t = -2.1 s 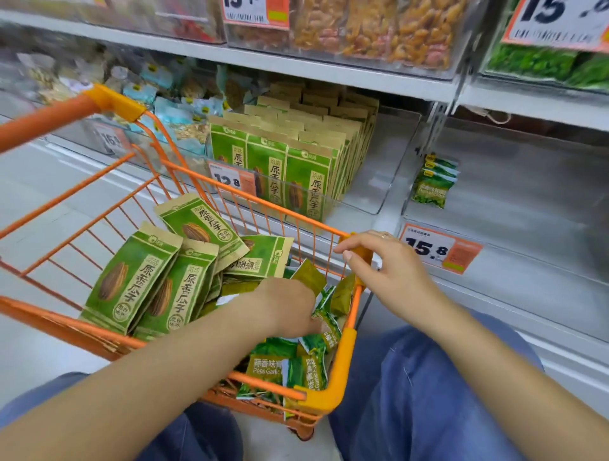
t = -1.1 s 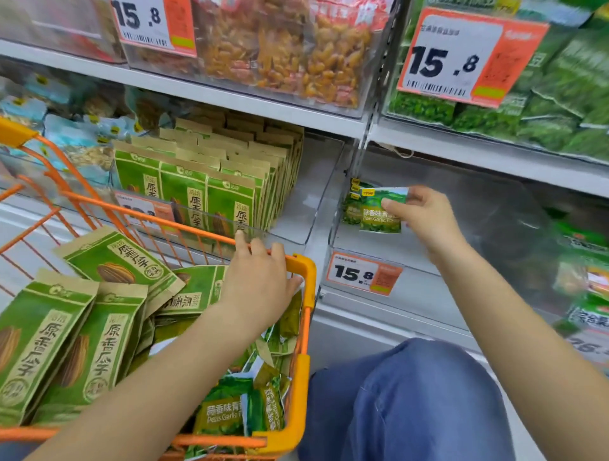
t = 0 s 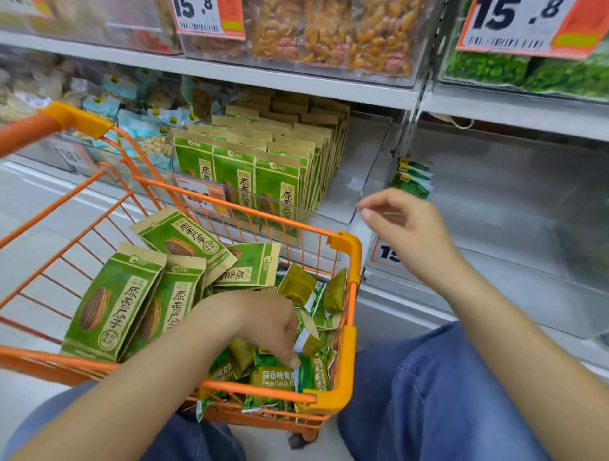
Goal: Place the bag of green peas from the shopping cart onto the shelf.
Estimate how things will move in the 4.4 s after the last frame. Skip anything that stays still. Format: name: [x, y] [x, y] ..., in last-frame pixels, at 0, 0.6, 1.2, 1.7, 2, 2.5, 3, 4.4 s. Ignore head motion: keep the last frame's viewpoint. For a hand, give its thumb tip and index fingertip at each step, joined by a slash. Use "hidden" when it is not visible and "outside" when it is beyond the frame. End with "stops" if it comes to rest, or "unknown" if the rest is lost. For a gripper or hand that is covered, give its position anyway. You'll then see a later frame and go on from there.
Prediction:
small green pea packet: [274, 377] [322, 291] [419, 193] [406, 199] [404, 201] [404, 201] hidden hidden
small green pea packet: hidden [295, 374] [295, 374] [295, 374] [295, 374] [298, 374] [402, 186] [402, 203]
small green pea packet: hidden hidden hidden hidden hidden hidden [301, 364] [303, 349]
left hand: [299, 365]/[285, 349] [324, 256]/[313, 260] [328, 230]/[323, 218] [320, 233]/[320, 223] [292, 273]/[295, 269] [296, 360]/[288, 351] [298, 230]/[300, 231] [308, 337]/[308, 314]
right hand: [362, 211]/[355, 208] [343, 232]/[327, 247] [425, 191]/[434, 184] [412, 197]/[433, 178] [415, 166]/[421, 159] [330, 270]/[324, 274] [413, 188]/[423, 179] [355, 243]/[348, 244]

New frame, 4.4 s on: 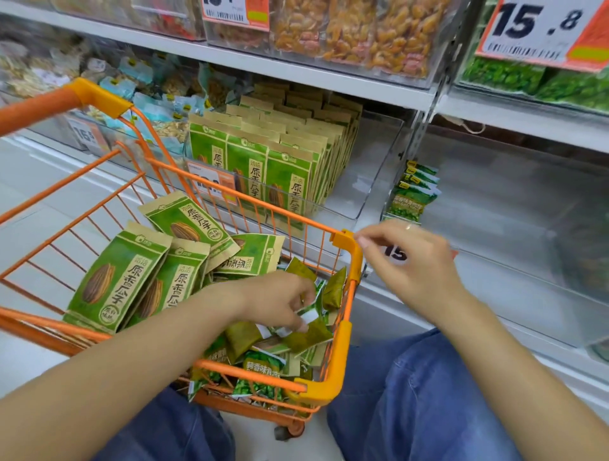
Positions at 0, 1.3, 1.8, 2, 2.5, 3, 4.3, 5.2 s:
small green pea packet: [304, 335] [445, 177] [400, 222] [401, 225] [409, 213] [407, 220] stops
left hand: [307, 326]/[309, 305] [333, 269]/[332, 262] [326, 272]/[326, 269] [327, 271]/[330, 268] [322, 273]/[325, 273] [318, 273]/[318, 276] [291, 290]/[295, 286] [316, 223]/[300, 212]
right hand: [362, 236]/[354, 237] [453, 162]/[448, 151] [400, 243]/[404, 245] [398, 247]/[395, 233] [406, 215]/[415, 197] [406, 231]/[433, 206] [422, 171]/[428, 154] [357, 211]/[346, 222]

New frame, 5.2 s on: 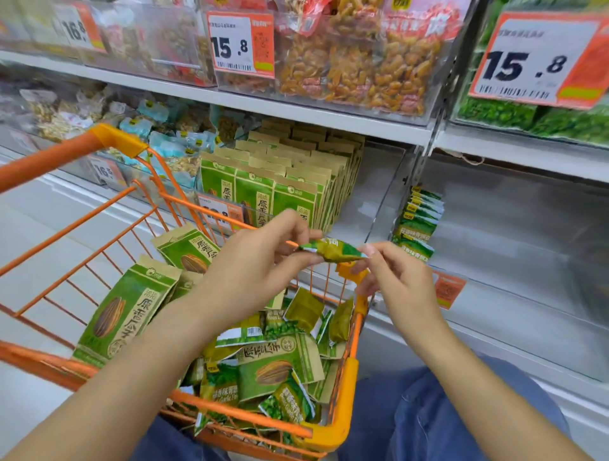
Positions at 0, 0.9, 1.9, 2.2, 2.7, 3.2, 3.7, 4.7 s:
small green pea packet: [333, 250] [480, 221] [412, 238] stops
small green pea packet: [304, 311] [304, 311] [304, 311] [304, 311] [319, 323] [325, 268] [340, 259] [421, 257]
left hand: [321, 258]/[305, 248] [322, 260]/[323, 252] [318, 269]/[319, 268] [316, 267]/[319, 262] [304, 327]/[320, 295] [314, 246]/[319, 256] [334, 260]/[340, 254] [332, 266]/[331, 267]
right hand: [361, 244]/[351, 254] [476, 216]/[470, 200] [407, 248]/[429, 209] [397, 245]/[426, 207] [390, 238]/[400, 209] [384, 248]/[381, 236] [340, 257]/[339, 248] [439, 282]/[427, 276]

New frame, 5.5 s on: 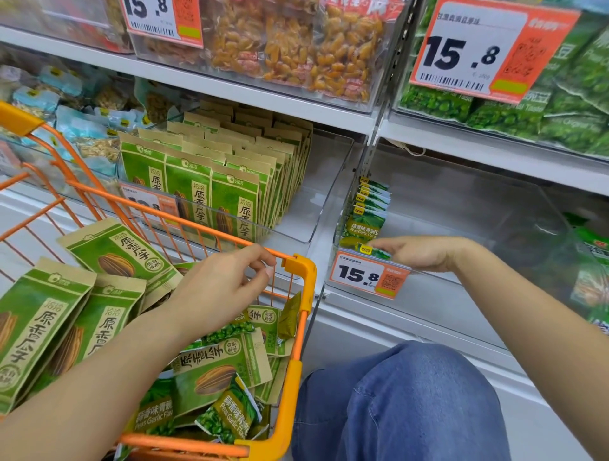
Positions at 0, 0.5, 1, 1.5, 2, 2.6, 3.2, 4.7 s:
small green pea packet: [367, 250] [362, 236] [359, 235] [359, 235] [359, 235] [359, 235] hidden hidden
small green pea packet: [289, 316] [289, 316] [289, 316] [296, 317] [293, 321] [293, 252] [359, 241] hidden
left hand: [271, 267]/[278, 263] [271, 268]/[278, 265] [278, 299]/[279, 299] [302, 335]/[299, 303] [302, 343]/[294, 309] [283, 244]/[295, 234] [274, 254]/[281, 244] [292, 236]/[305, 209]
right hand: [375, 281]/[356, 259] [363, 240]/[369, 220] [387, 184]/[384, 197] [313, 243]/[314, 254] [295, 261]/[294, 266] [299, 257]/[299, 240] [370, 242]/[366, 235] [352, 201]/[313, 225]

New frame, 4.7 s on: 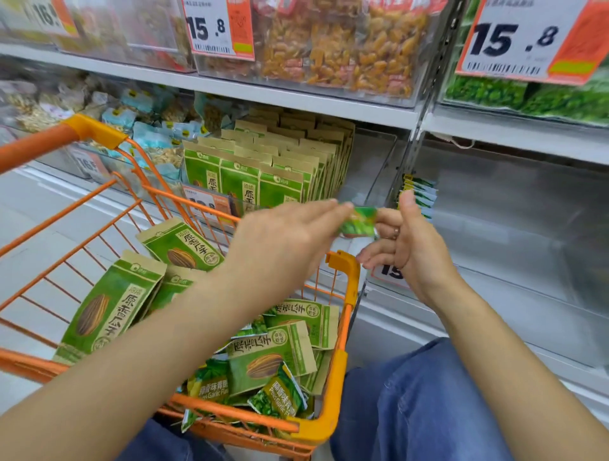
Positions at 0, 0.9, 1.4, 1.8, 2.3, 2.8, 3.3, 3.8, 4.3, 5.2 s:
small green pea packet: [359, 221] [439, 207] [406, 243] [403, 242] [398, 239] [397, 241] [400, 235] [396, 231] [400, 236] [400, 236]
small green pea packet: [279, 395] [279, 395] [279, 395] [279, 395] [279, 395] [279, 395] [279, 395] [279, 395] [279, 395] [341, 283]
left hand: [334, 230]/[346, 204] [373, 215]/[374, 204] [313, 227]/[327, 227] [311, 243]/[319, 246] [306, 251]/[315, 252] [304, 260]/[314, 257] [309, 256]/[322, 237] [310, 256]/[321, 235] [298, 323]/[293, 322] [336, 290]/[307, 289]
right hand: [394, 195]/[355, 220] [459, 199]/[461, 198] [413, 241]/[405, 244] [410, 261]/[400, 241] [406, 253]/[402, 238] [396, 261]/[399, 236] [396, 249]/[403, 210] [389, 247]/[394, 204] [346, 254]/[342, 253] [349, 267]/[343, 270]

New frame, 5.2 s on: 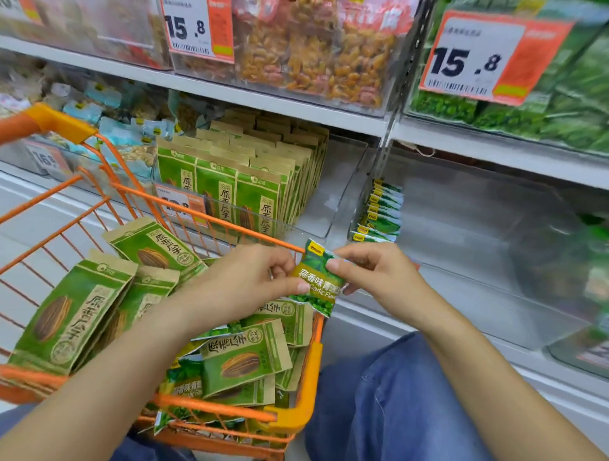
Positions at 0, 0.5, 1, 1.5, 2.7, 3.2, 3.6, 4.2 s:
small green pea packet: [318, 278] [375, 235] [362, 241] [362, 241] hidden hidden hidden hidden
small green pea packet: [184, 380] [184, 380] [184, 380] [183, 377] [370, 240] stops
left hand: [313, 285]/[285, 285] [305, 262]/[305, 254] [199, 296]/[202, 301] [200, 350]/[164, 364] [292, 247]/[291, 235] [290, 245]/[294, 231] [292, 248]/[297, 236] [294, 255]/[299, 252]
right hand: [326, 262]/[320, 266] [382, 222]/[380, 226] [363, 220]/[365, 224] [256, 290]/[253, 294] [384, 253]/[383, 252] [391, 223]/[398, 229] [377, 245]/[385, 245] [395, 256]/[393, 263]

